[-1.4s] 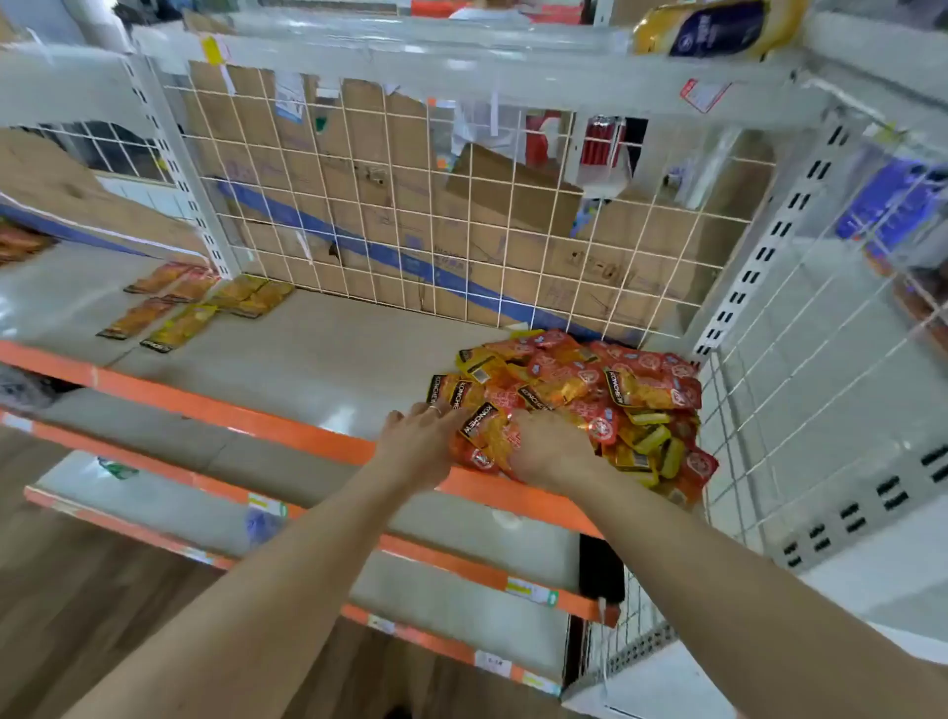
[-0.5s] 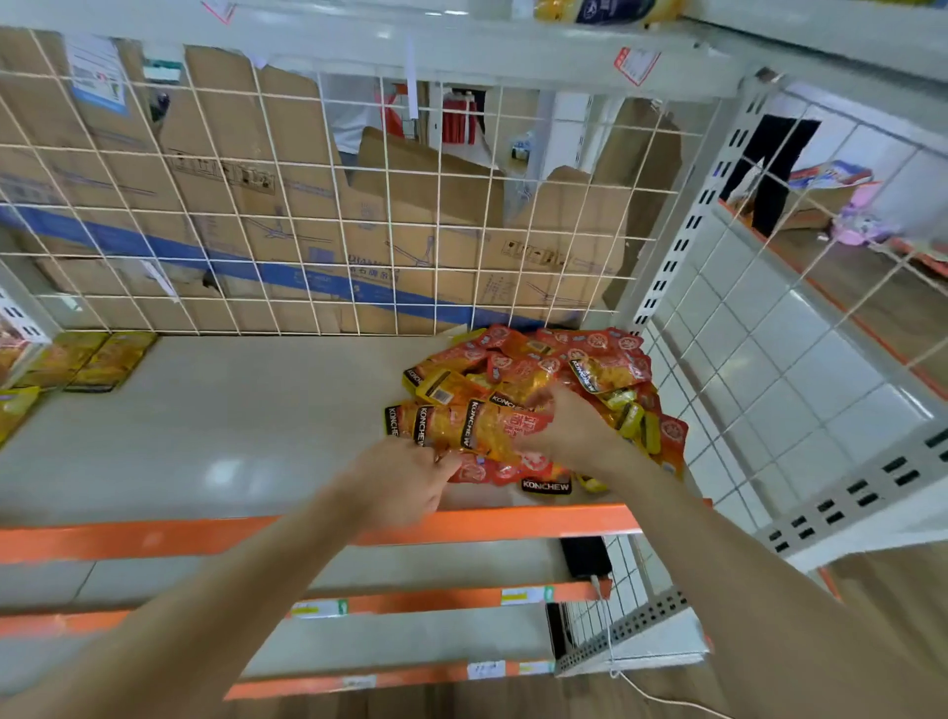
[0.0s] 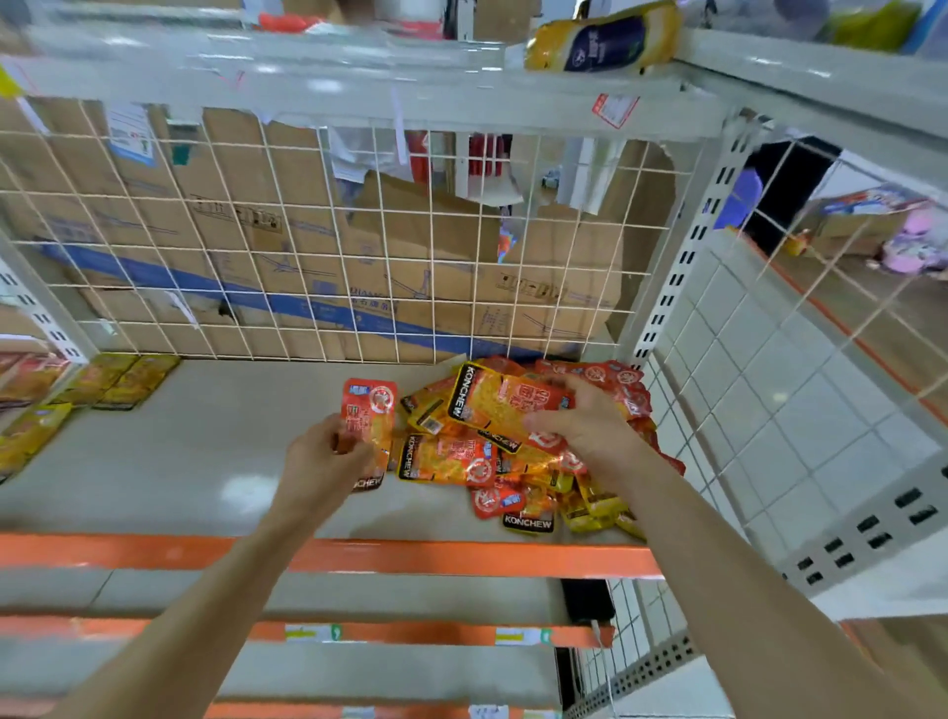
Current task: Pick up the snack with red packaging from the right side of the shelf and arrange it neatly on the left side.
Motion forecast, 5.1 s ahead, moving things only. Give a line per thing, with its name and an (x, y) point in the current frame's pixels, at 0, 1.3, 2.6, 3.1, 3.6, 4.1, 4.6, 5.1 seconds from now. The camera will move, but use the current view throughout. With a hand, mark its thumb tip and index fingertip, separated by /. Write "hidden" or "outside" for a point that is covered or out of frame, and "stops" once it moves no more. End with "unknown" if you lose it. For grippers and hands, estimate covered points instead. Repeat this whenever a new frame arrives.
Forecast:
red Konchew snack packet: (367, 431) (289, 447) outside outside outside outside outside outside
red Konchew snack packet: (508, 408) (395, 432) outside outside outside outside outside outside
left hand: (362, 449)/(371, 446) (287, 443)/(278, 424) outside outside outside outside outside outside
right hand: (508, 423)/(529, 381) (397, 427)/(385, 418) outside outside outside outside outside outside

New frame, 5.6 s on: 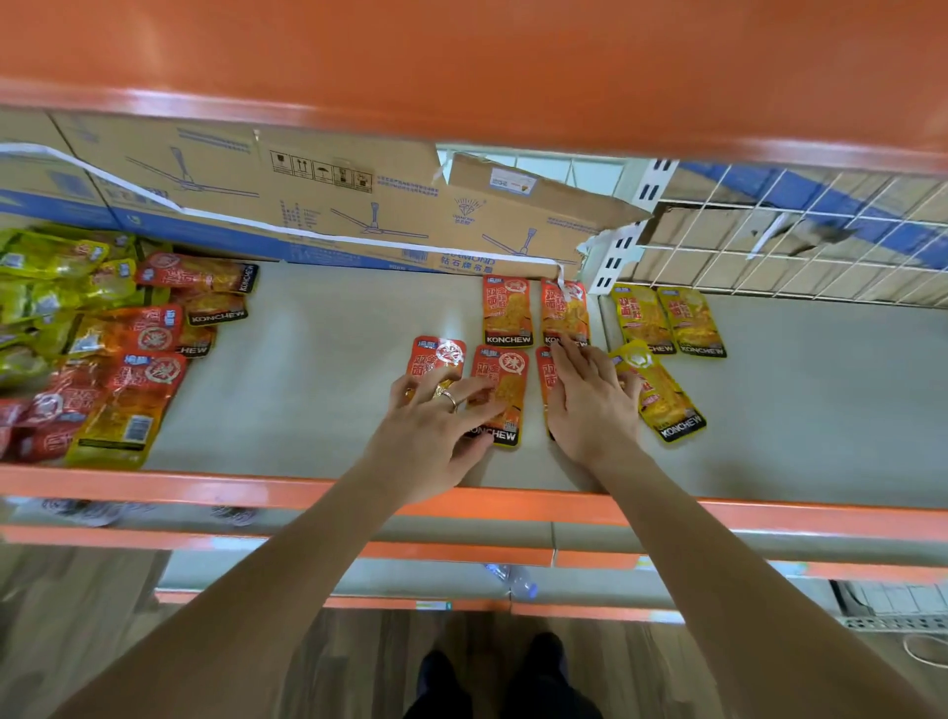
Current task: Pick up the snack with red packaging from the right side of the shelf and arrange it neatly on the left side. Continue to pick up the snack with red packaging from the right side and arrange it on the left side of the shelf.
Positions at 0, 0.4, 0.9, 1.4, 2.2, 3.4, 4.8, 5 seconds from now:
red Konchew snack packet: (432, 371) (433, 371) (434, 368) (430, 337) (457, 303) stops
left hand: (486, 434)/(494, 411) (490, 436)/(498, 407) (494, 436)/(500, 407) (422, 386)/(439, 354) (446, 343)/(456, 322) (496, 368)/(491, 329) outside outside
right hand: (557, 383)/(554, 344) (559, 397)/(561, 372) (548, 396)/(559, 380) (553, 402)/(563, 380) (617, 388)/(610, 353) (662, 408)/(677, 373) outside outside

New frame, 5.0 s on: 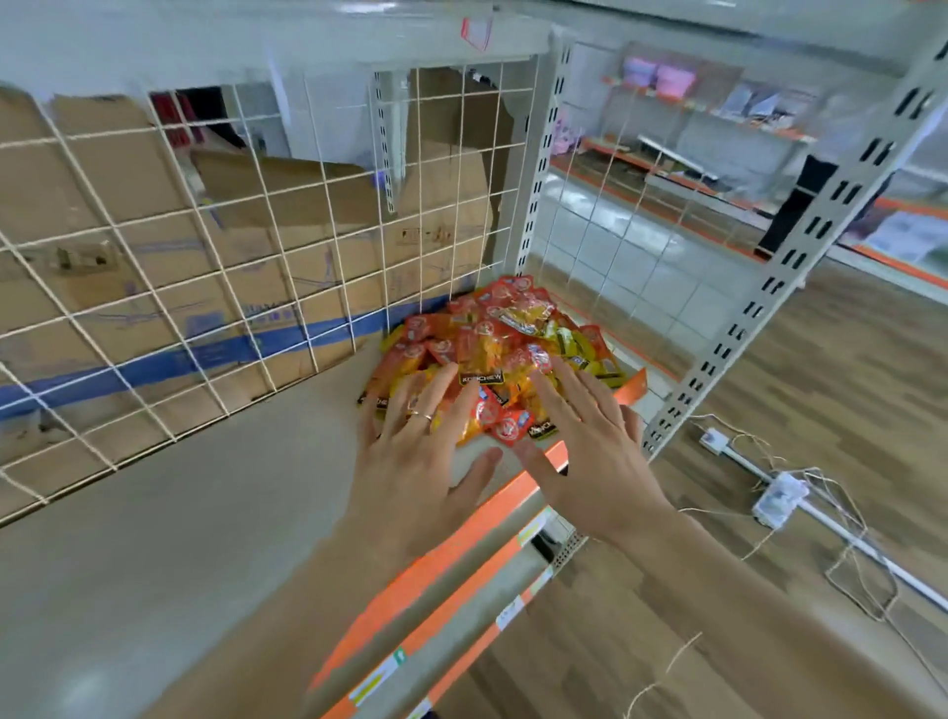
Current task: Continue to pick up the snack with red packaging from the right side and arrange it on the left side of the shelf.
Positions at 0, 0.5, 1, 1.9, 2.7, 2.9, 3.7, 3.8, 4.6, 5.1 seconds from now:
red Konchew snack packet: hidden hidden (595, 338) (606, 308) (461, 352) (430, 361) (240, 493) (203, 517) outside hidden
red Konchew snack packet: hidden hidden hidden hidden (535, 303) (539, 297) (333, 436) (308, 456) outside hidden
left hand: (492, 448)/(469, 393) (536, 378)/(517, 341) (581, 347)/(567, 318) (570, 337)/(567, 324) (445, 342)/(452, 333) (416, 355)/(420, 343) (233, 483)/(229, 465) (197, 509)/(194, 491) outside unknown
right hand: (518, 436)/(534, 362) (557, 365)/(572, 320) (608, 374)/(604, 358) (612, 317)/(614, 318) (516, 298)/(543, 319) (523, 300)/(538, 308) (338, 433)/(330, 417) (310, 448)/(301, 436) outside unknown

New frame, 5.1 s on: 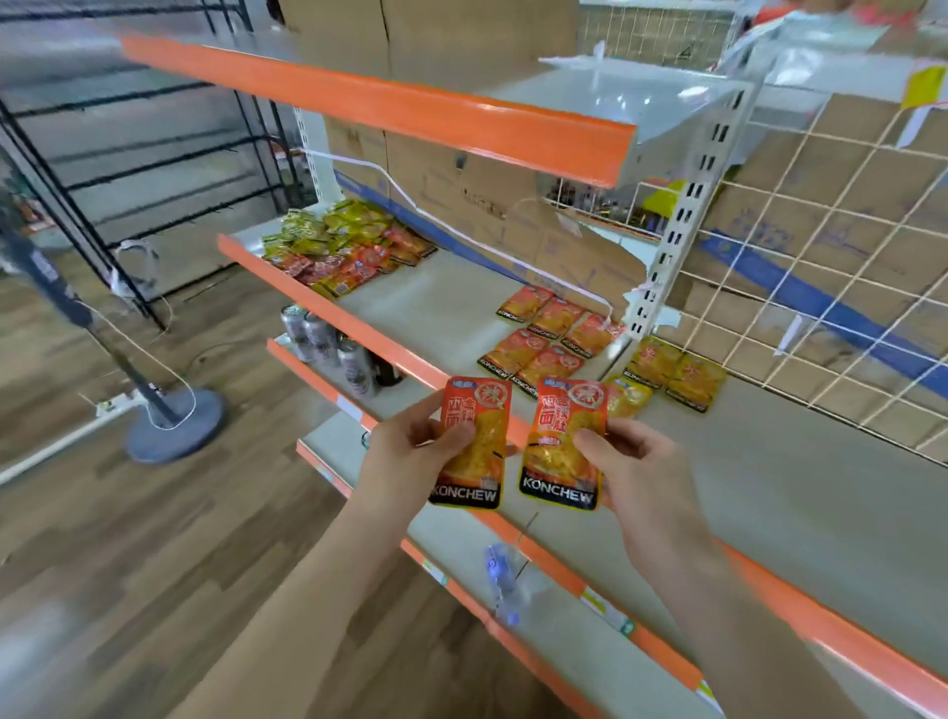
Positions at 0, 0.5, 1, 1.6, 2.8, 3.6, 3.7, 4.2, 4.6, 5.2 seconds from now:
red Konchew snack packet: (471, 442) (417, 414) (405, 358) (429, 318) (434, 301) (445, 320) (445, 320) (480, 295) (484, 288) (489, 284)
red Konchew snack packet: (564, 442) (497, 413) (471, 343) (485, 310) (457, 323) (465, 326) stops
left hand: (476, 425)/(467, 388) (414, 399)/(416, 374) (388, 338)/(395, 317) (412, 319)/(423, 287) (424, 295)/(439, 279) (437, 320)/(448, 318) (435, 332)/(441, 327) (467, 301)/(478, 295) (469, 303)/(480, 298) (473, 304)/(487, 297)
right hand: (571, 433)/(574, 425) (513, 405)/(508, 403) (477, 337)/(489, 335) (502, 321)/(511, 292) (475, 341)/(472, 323) (461, 350)/(476, 338) (466, 350)/(482, 337) (466, 347)/(484, 337) (463, 337)/(489, 335) (471, 345)/(492, 335)

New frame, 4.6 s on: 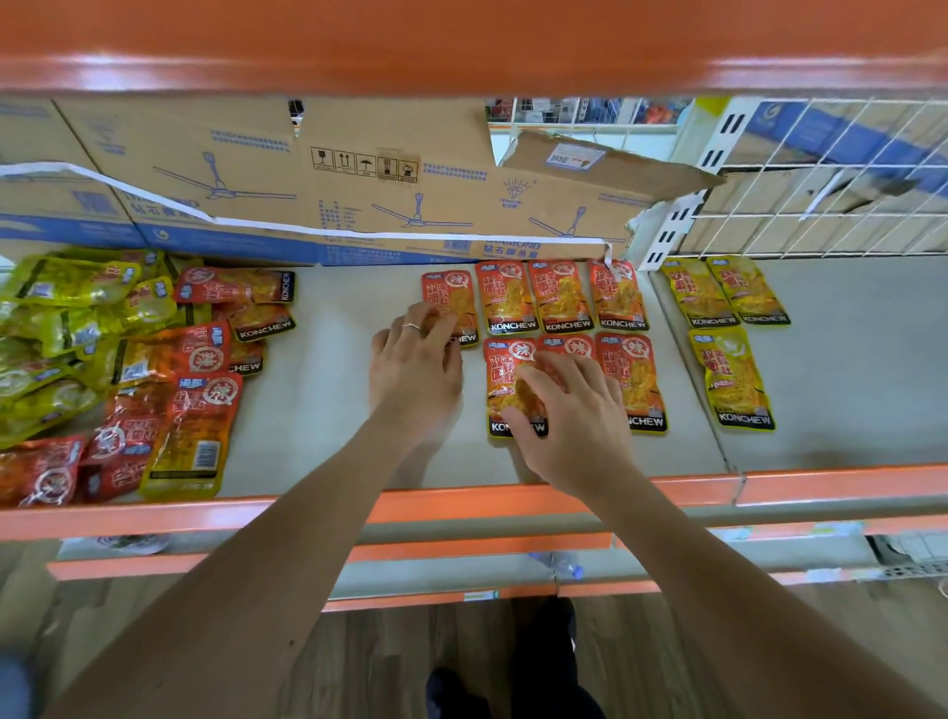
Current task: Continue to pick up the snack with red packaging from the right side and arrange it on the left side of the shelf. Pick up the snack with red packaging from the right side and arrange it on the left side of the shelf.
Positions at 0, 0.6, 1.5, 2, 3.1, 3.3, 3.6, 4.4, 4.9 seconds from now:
red Konchew snack packet: (512, 385) (512, 384) (517, 384) (554, 378) hidden hidden hidden hidden hidden
left hand: (449, 342)/(451, 323) (456, 341)/(456, 315) (515, 449)/(525, 418) (624, 428)/(614, 369) outside outside outside outside outside
right hand: (510, 408)/(524, 377) (519, 409)/(527, 373) (564, 410)/(563, 370) (767, 412)/(715, 345) outside outside outside outside outside

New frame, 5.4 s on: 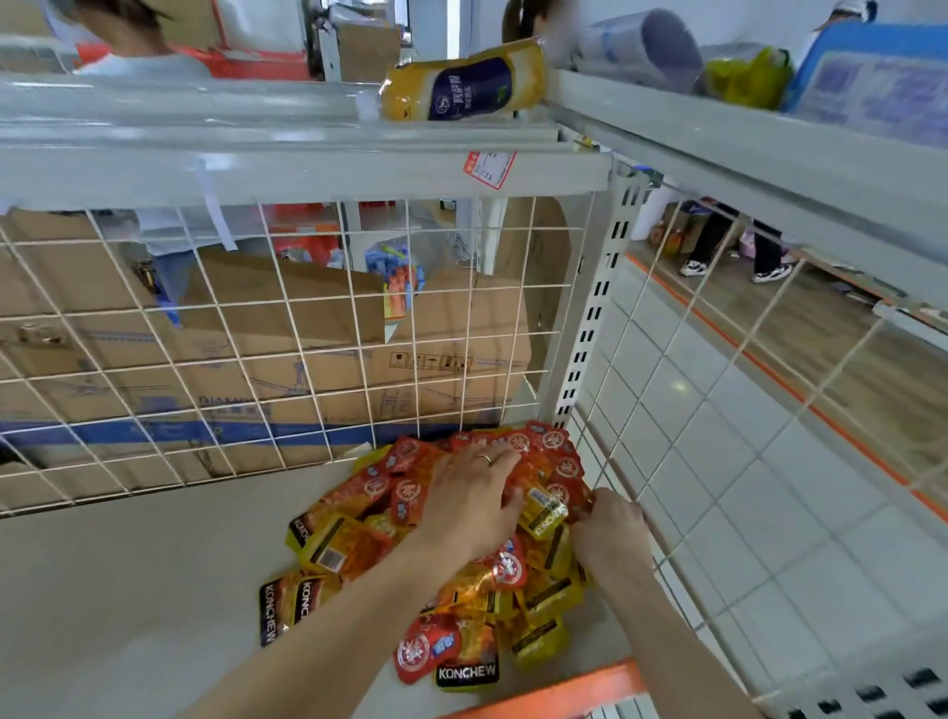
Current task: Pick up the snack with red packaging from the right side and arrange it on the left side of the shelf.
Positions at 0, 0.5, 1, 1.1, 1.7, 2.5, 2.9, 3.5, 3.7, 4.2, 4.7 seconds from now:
red Konchew snack packet: (552, 501) (549, 493) (561, 461) (525, 464) (382, 501) (358, 459) (296, 501) (96, 544) (123, 550) (29, 638) outside
red Konchew snack packet: hidden hidden hidden hidden (548, 452) (512, 408) (382, 484) (306, 513) (290, 541) (179, 654) outside
left hand: (522, 483)/(517, 442) (521, 495)/(523, 456) (528, 463)/(529, 439) (514, 459)/(513, 439) (375, 494)/(372, 475) (347, 458)/(345, 444) (282, 498)/(269, 469) (121, 513)/(154, 509) (115, 518)/(149, 513) (19, 617)/(15, 580) unknown
right hand: (590, 525)/(586, 520) (581, 500)/(580, 499) (589, 463)/(580, 469) (549, 463)/(543, 468) (540, 453)/(549, 474) (534, 361)/(529, 372) (374, 450)/(403, 421) (272, 485)/(287, 495) (266, 520)/(272, 529) (153, 644)/(175, 589) outside

